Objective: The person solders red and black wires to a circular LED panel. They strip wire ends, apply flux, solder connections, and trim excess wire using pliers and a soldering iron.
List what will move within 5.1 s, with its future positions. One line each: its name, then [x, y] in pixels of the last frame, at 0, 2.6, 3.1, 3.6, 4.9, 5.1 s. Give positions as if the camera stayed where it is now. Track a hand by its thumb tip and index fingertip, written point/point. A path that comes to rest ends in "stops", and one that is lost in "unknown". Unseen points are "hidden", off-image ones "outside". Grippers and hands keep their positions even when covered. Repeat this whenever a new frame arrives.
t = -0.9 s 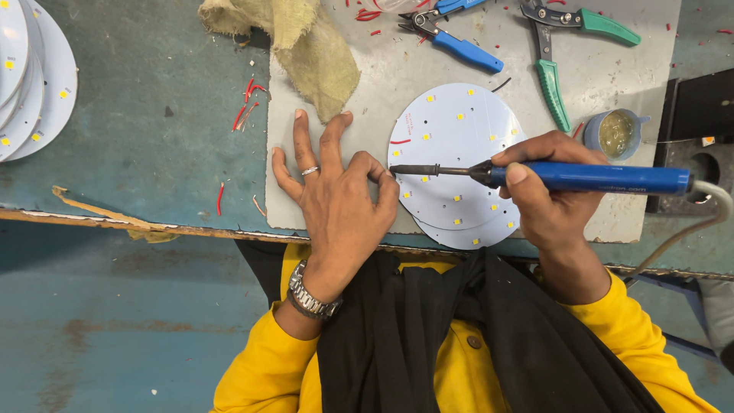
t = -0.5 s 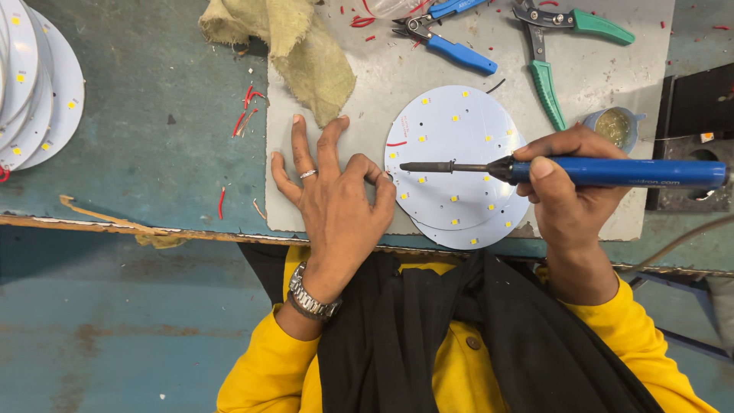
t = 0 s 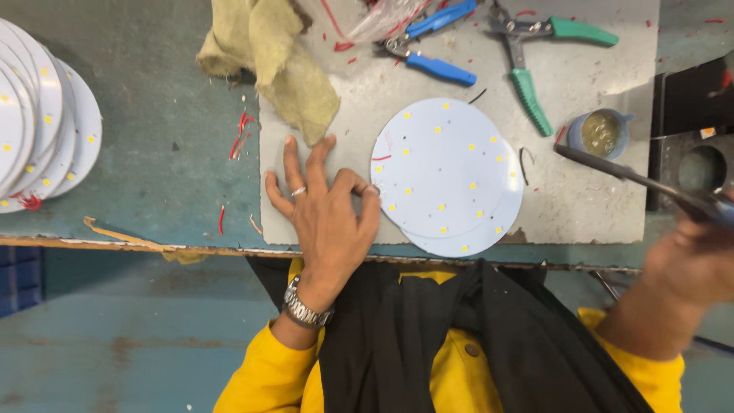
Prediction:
short red wire: hidden [354, 112] [293, 157] hidden [337, 207] [353, 198]
left hand: [370, 193]/[358, 193] [354, 129]/[366, 120] [298, 168]/[300, 153] [318, 185]/[315, 182] [332, 211]/[340, 208] [348, 205]/[356, 200]

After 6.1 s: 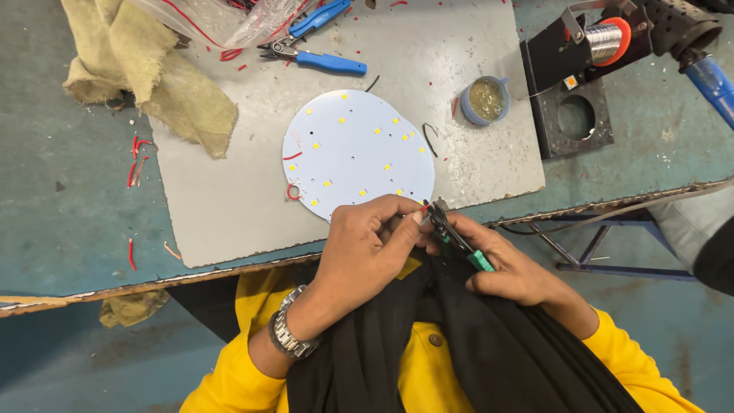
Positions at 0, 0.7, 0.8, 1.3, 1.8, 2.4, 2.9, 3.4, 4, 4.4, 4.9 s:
green-handled wire stripper: [461, 244] [458, 245] [457, 245] [458, 243] [456, 242] [568, 182] [475, 103] [397, 35] stops
small blue flux cup: [485, 100] [485, 100] [485, 100] [485, 100] [485, 100] [485, 100] [485, 100] [485, 100] [485, 97] [456, 189] [453, 204]
short red wire: [423, 210] [418, 208] [418, 209] [418, 210] [416, 210] [425, 274] [395, 227] [350, 196] [391, 216] [416, 222] [424, 211]
left hand: [416, 219]/[423, 215] [412, 218]/[416, 217] [412, 219]/[415, 218] [411, 220]/[414, 219] [410, 220]/[413, 221] [407, 260]/[412, 256] [387, 239]/[392, 232] [343, 210]/[348, 199] [378, 224]/[375, 217] [414, 223]/[406, 222] [419, 219]/[414, 212]
right hand: [476, 287]/[431, 223] [470, 276]/[427, 224] [468, 275]/[428, 223] [467, 273]/[431, 227] [465, 269]/[438, 238] [540, 212]/[533, 168] unknown

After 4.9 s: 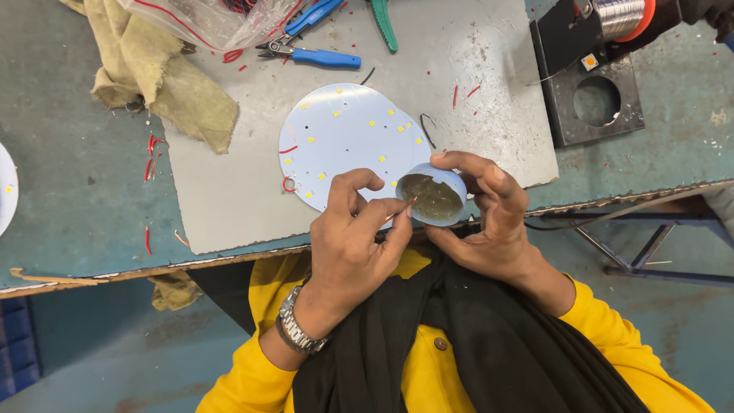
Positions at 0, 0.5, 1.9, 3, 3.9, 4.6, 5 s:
blue soldering iron: [728, 38] hidden hidden hidden [712, 165] [598, 133] [493, 159]
small blue flux cup: [432, 195] [424, 191] [502, 115] stops
round white LED panel: [345, 149] [345, 149] [345, 149] [370, 139] [381, 156] [396, 142] [398, 142]
short red wire: [411, 203] [411, 198] [303, 184] [335, 200] [343, 205] [355, 193] [358, 192]
left hand: [406, 212]/[400, 204] [405, 207]/[399, 199] [297, 188]/[291, 184] [329, 200]/[325, 200] [334, 212]/[330, 207] [350, 196]/[343, 193] [353, 197]/[347, 194]
right hand: [425, 223]/[490, 171] [417, 222]/[478, 167] [610, 143]/[617, 124] unknown

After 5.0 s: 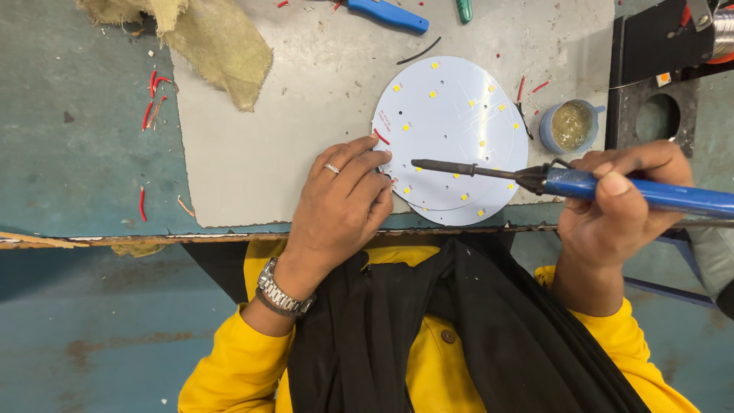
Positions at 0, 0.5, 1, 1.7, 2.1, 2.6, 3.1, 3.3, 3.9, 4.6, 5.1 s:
blue soldering iron: [570, 184] [546, 197] [538, 204] [539, 200] [531, 212] [539, 202] [537, 196] [560, 192] [556, 191] [680, 168] [619, 156]
round white LED panel: [446, 134] [446, 135] [446, 135] [446, 135] [446, 135] [446, 135] [446, 135] [446, 135] [446, 135] [425, 157] [432, 153]
short red wire: [392, 184] [392, 180] hidden hidden hidden hidden hidden hidden hidden [353, 181] [356, 182]
left hand: [386, 187]/[381, 184] [387, 186]/[384, 181] [386, 185]/[383, 182] [389, 186]/[384, 180] [388, 190]/[383, 186] [388, 189]/[383, 186] [388, 187]/[383, 185] [388, 187]/[383, 183] [389, 186]/[382, 182] [343, 189]/[344, 180] [349, 186]/[346, 181]
right hand: [621, 177]/[618, 178] [568, 194]/[574, 191] [549, 200]/[560, 194] [552, 197]/[561, 191] [533, 207]/[550, 200] [546, 199]/[561, 193] [541, 192]/[555, 185] [566, 186]/[575, 179] [567, 185]/[575, 176] [724, 168]/[715, 165] [647, 147]/[635, 148]

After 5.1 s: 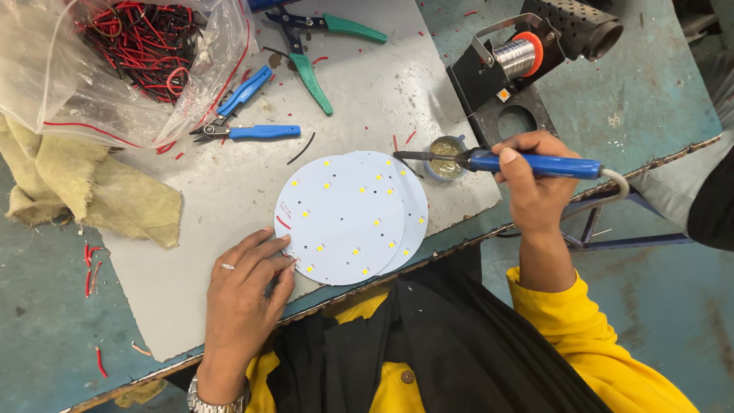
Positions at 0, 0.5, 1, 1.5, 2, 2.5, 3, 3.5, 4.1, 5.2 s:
blue soldering iron: [497, 162] [507, 163] [495, 149] [487, 139] [507, 137] [485, 140] [425, 199] [415, 220] [419, 214] [579, 120]
left hand: [290, 268]/[286, 264] [289, 266]/[285, 266] [289, 268]/[288, 263] [291, 269]/[289, 264] [295, 263]/[291, 259] [301, 256]/[297, 248] [305, 252]/[299, 248] [305, 251]/[297, 249] [305, 252]/[299, 249] [302, 256]/[294, 252]
right hand: [511, 149]/[506, 151] [519, 150]/[514, 151] [503, 138]/[502, 140] [493, 126]/[492, 128] [540, 118]/[529, 120] [503, 112]/[487, 128] [442, 182]/[439, 181] [422, 211]/[424, 204] [427, 205]/[428, 195] [630, 123]/[603, 128]

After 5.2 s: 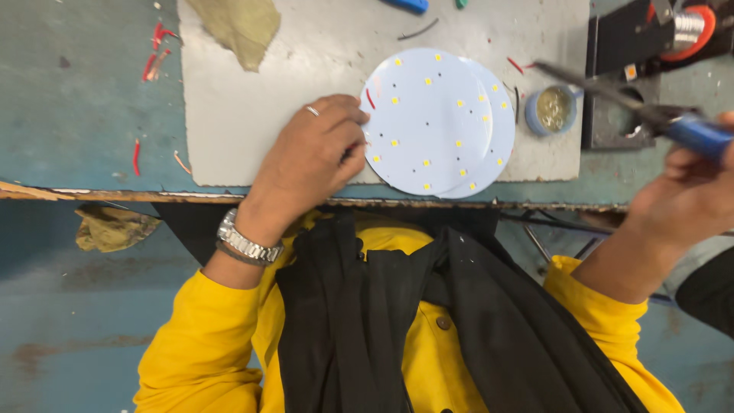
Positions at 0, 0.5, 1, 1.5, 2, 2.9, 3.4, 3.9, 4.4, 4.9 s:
blue soldering iron: [690, 130] [732, 128] outside outside hidden hidden hidden hidden hidden hidden
short red wire: hidden hidden hidden [350, 151] [355, 147] [371, 147] stops
left hand: [362, 148]/[357, 139] [356, 144]/[352, 140] [349, 150]/[350, 140] [341, 156]/[343, 146] [326, 138]/[347, 110] [357, 150]/[354, 145] [362, 153]/[357, 145] [360, 164]/[363, 157] [361, 168]/[361, 160] [361, 171]/[361, 160]

